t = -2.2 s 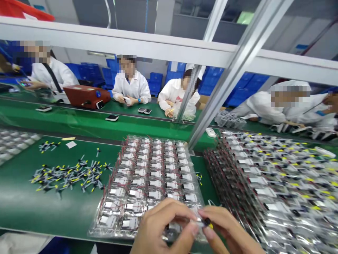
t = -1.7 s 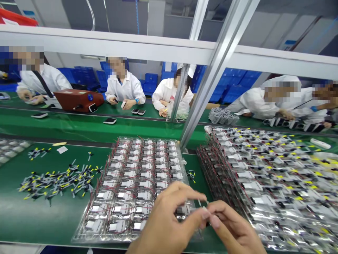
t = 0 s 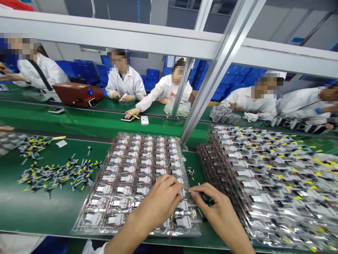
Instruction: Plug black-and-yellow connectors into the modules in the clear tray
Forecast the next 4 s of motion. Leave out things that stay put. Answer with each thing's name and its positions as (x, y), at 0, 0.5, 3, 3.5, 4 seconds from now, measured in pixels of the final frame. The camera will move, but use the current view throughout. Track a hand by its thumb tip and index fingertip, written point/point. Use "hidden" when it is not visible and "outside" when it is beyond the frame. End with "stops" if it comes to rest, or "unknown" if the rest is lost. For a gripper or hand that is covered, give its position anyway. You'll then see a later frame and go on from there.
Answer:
black-and-yellow connector: hidden hidden (74, 166) (76, 185) (88, 173)
left hand: (181, 197)/(185, 192) (181, 195)/(183, 193) (70, 171)/(74, 171) (74, 188)/(80, 182) (80, 178)/(90, 176)

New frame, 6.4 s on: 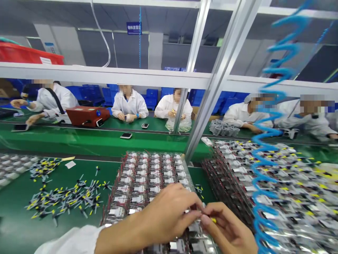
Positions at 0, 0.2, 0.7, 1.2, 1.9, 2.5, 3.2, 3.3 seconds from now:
black-and-yellow connector: (209, 218) (210, 203) (202, 198) (198, 197) stops
left hand: (203, 216)/(204, 215) (194, 198)/(201, 199) (185, 202)/(192, 202) (194, 207)/(193, 196) (194, 207)/(193, 198) stops
right hand: (201, 216)/(197, 213) (211, 204)/(207, 203) (200, 197)/(200, 201) (197, 196)/(196, 198) (194, 195)/(195, 201) (195, 194)/(196, 200) (194, 196)/(194, 202) (194, 197)/(194, 202)

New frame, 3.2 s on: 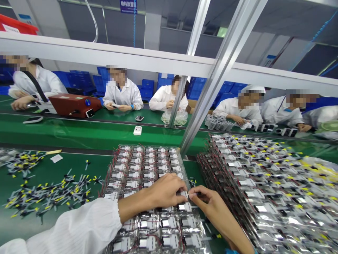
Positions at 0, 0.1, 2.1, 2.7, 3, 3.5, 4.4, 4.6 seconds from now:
black-and-yellow connector: (190, 193) (191, 194) hidden (199, 194) stops
black-and-yellow connector: hidden hidden (203, 209) (202, 180) (198, 179) (189, 180) (188, 183) (187, 183)
left hand: (188, 202)/(187, 194) (188, 201)/(187, 194) (193, 210)/(195, 207) (179, 185)/(183, 185) (177, 188)/(184, 186) (185, 192)/(184, 181) stops
right hand: (189, 193)/(188, 198) (189, 194)/(188, 197) (199, 209)/(196, 196) (202, 181)/(199, 182) (195, 179)/(194, 179) (188, 182)/(187, 182) stops

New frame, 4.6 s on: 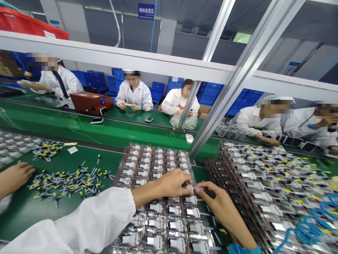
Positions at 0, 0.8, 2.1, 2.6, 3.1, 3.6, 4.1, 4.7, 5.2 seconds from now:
black-and-yellow connector: (196, 188) (195, 188) hidden hidden hidden (203, 188) stops
black-and-yellow connector: hidden hidden hidden (109, 172) (178, 172) (211, 183) (206, 177) (195, 180) (196, 178)
left hand: (195, 196)/(191, 186) (195, 196)/(191, 187) (102, 169)/(113, 163) (104, 173)/(108, 171) (178, 175)/(177, 174) (199, 169)/(203, 170) (187, 184)/(188, 181) (188, 183)/(191, 178) (187, 183)/(191, 179)

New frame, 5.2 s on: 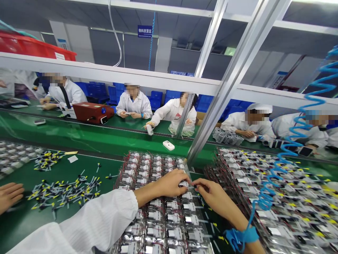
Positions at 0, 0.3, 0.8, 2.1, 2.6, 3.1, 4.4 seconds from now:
left hand: (186, 190)/(190, 185) (188, 190)/(190, 185) (189, 191)/(190, 184) (189, 191)/(190, 186) (167, 189)/(170, 189) (76, 211)/(84, 204) (143, 199)/(144, 190)
right hand: (196, 185)/(190, 186) (195, 184)/(192, 185) (192, 183)/(190, 185) (190, 186)/(188, 187) (210, 193)/(207, 189) (192, 188)/(189, 185) unknown

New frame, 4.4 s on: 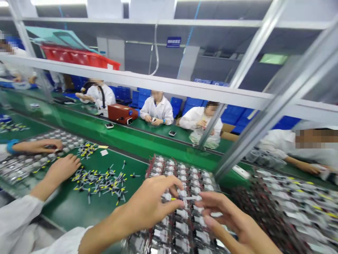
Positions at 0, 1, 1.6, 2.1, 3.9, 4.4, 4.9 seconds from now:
black-and-yellow connector: (181, 199) (255, 194) (231, 192) (223, 191) (228, 195) stops
black-and-yellow connector: (134, 175) (134, 175) (134, 175) (134, 175) (134, 175) (134, 175) (139, 162)
left hand: (183, 203)/(181, 193) (218, 186)/(228, 182) (213, 195)/(215, 192) (215, 198)/(215, 191) (208, 193)/(214, 185) (128, 179)/(134, 174) (136, 166)/(138, 167)

